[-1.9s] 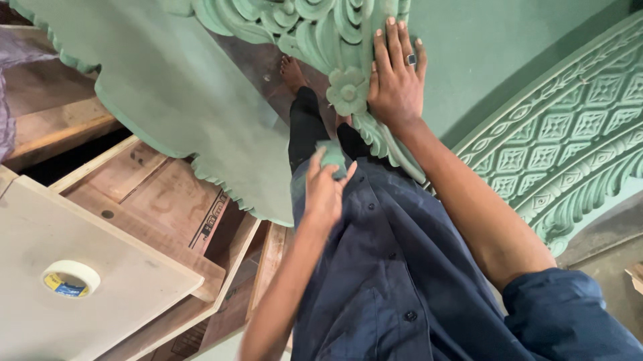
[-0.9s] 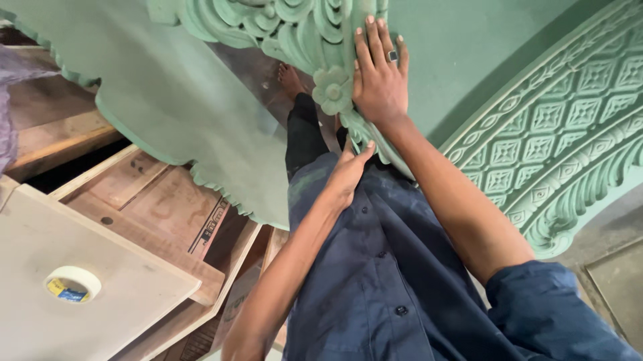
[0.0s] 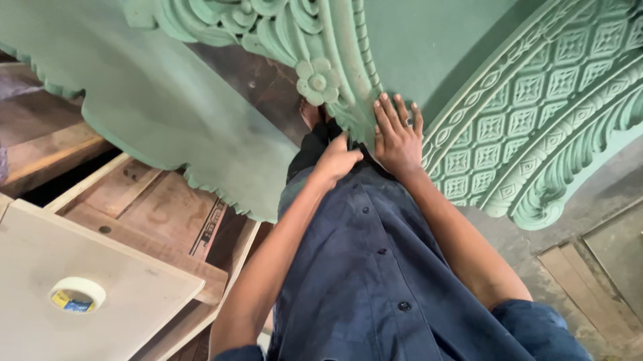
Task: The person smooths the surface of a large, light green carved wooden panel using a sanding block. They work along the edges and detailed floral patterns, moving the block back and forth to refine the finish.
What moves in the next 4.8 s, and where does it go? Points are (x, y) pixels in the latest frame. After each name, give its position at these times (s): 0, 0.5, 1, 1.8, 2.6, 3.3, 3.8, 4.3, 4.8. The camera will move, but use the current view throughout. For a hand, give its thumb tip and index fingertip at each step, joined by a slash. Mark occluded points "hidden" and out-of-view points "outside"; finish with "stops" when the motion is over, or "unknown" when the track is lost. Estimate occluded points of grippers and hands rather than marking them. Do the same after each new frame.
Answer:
small green sanding block: (352, 143) (350, 146) (352, 146) (354, 145) (352, 157) (349, 145) (348, 138) hidden hidden
left hand: (360, 157)/(358, 133) (357, 148)/(356, 133) (349, 147)/(351, 133) (364, 149)/(366, 139) (351, 161)/(349, 143) (336, 141)/(342, 140) (337, 137)/(343, 128) (335, 130)/(340, 128) (341, 142)/(347, 133)

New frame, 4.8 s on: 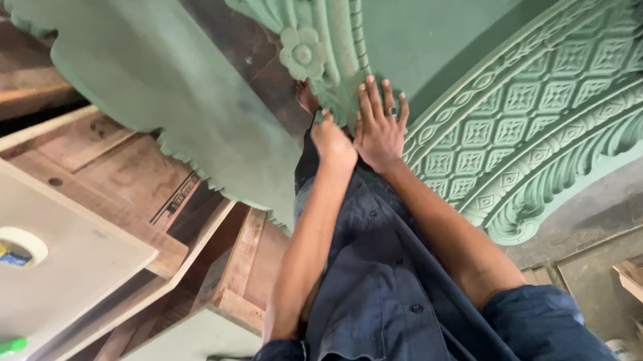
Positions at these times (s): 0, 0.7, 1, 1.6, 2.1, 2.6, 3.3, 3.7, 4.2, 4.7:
left hand: (321, 124)/(329, 116) (344, 134)/(341, 130) (337, 133)/(337, 130) (339, 141)/(341, 133) (324, 142)/(320, 127) (327, 137)/(332, 135) (344, 128)/(353, 131) (343, 128)/(345, 126) (343, 126)/(346, 125) (342, 128)/(337, 121)

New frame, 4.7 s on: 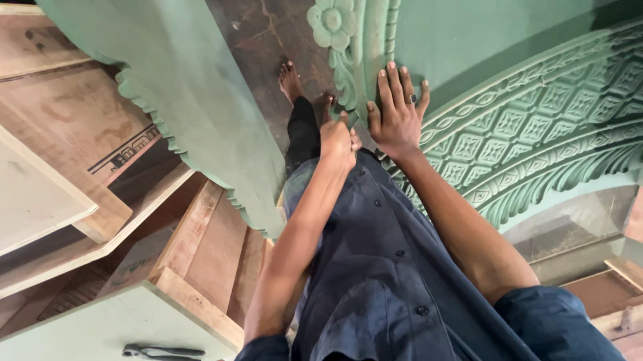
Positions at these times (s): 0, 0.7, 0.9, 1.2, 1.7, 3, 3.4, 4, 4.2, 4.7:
small green sanding block: (349, 119) (342, 118) (346, 116) (346, 123) (345, 115) (328, 142) (359, 130) (352, 124) (357, 123) (357, 120)
left hand: (346, 112)/(339, 104) (332, 107)/(334, 100) (333, 114)/(314, 107) (337, 112)/(341, 102) (327, 101)/(338, 93) (340, 155)/(332, 134) (371, 137)/(359, 112) (362, 125)/(358, 115) (366, 131)/(363, 117) (374, 135)/(369, 112)
right hand: (372, 106)/(384, 73) (373, 106)/(385, 73) (373, 105)/(385, 71) (374, 105)/(385, 72) (372, 105)/(383, 73) (374, 104)/(386, 72) (376, 103)/(386, 72) (388, 105)/(390, 76) stops

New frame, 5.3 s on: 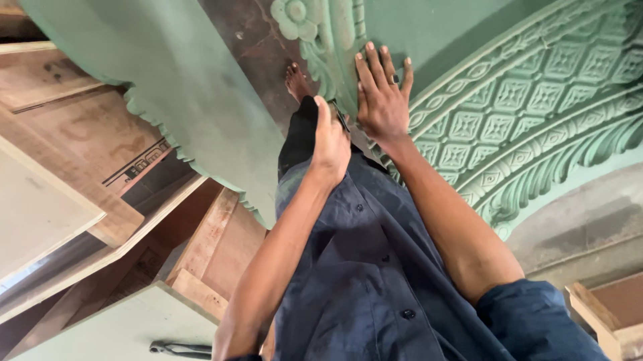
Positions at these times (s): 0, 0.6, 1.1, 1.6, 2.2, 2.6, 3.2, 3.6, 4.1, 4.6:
small green sanding block: (342, 120) (340, 122) (348, 122) (354, 127) (357, 131) (358, 130) (365, 133) (368, 139) (367, 138) (360, 138)
left hand: (319, 96)/(346, 81) (325, 89)/(343, 87) (323, 104)/(354, 91) (324, 103)/(351, 93) (331, 103)/(349, 98) (331, 103)/(356, 92) (342, 107)/(357, 93) (337, 110)/(362, 95) (333, 110)/(351, 98) (335, 116)/(349, 104)

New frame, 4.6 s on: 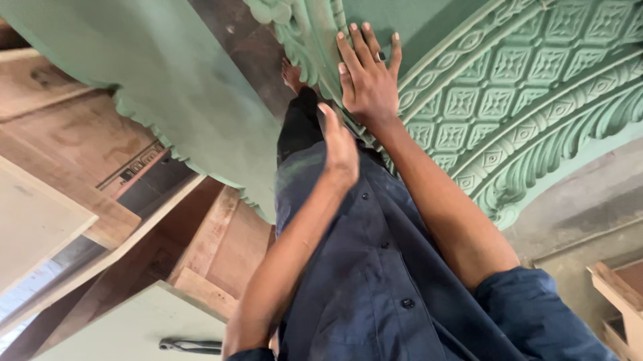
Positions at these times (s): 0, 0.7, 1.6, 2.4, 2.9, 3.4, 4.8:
small green sanding block: (347, 124) (347, 121) (331, 128) (313, 121) (307, 91) (302, 76) (304, 79)
left hand: (316, 102)/(334, 89) (310, 99)/(335, 83) (333, 117)/(343, 131) (320, 138)/(316, 125) (288, 85)/(295, 80) (299, 37)/(300, 47) (287, 32)/(291, 33)
right hand: (345, 65)/(342, 35) (341, 68)/(340, 38) (340, 68)/(339, 38) (320, 109)/(298, 113) (299, 93)/(301, 84) (282, 81)/(294, 76) (296, 92)/(313, 82)

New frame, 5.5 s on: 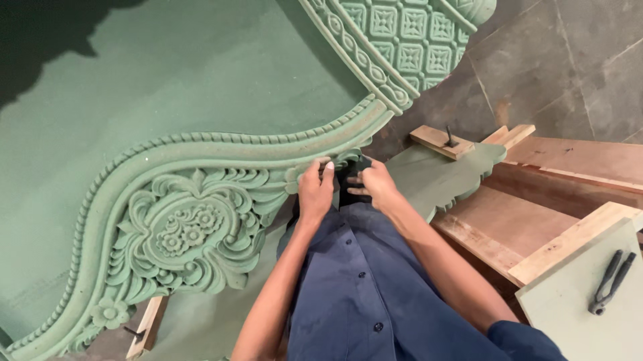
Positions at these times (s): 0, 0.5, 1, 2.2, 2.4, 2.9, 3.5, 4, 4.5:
small green sanding block: (360, 165) (368, 165) (384, 152) hidden hidden (394, 112) (400, 115) (404, 116) (396, 117)
left hand: (329, 161)/(328, 157) (332, 163)/(329, 156) (371, 169)/(374, 158) (360, 158)/(353, 144) (358, 149)/(350, 137) (361, 136)/(358, 122) (367, 142)/(362, 130) (374, 142)/(371, 130) (387, 141)/(381, 129)
right hand: (357, 164)/(347, 157) (375, 177)/(359, 158) (407, 167)/(410, 156) (379, 107)/(390, 93) (380, 116)/(386, 95) (374, 113)/(380, 92) (365, 118)/(371, 117) (395, 124)/(388, 113) (396, 123)/(386, 112)

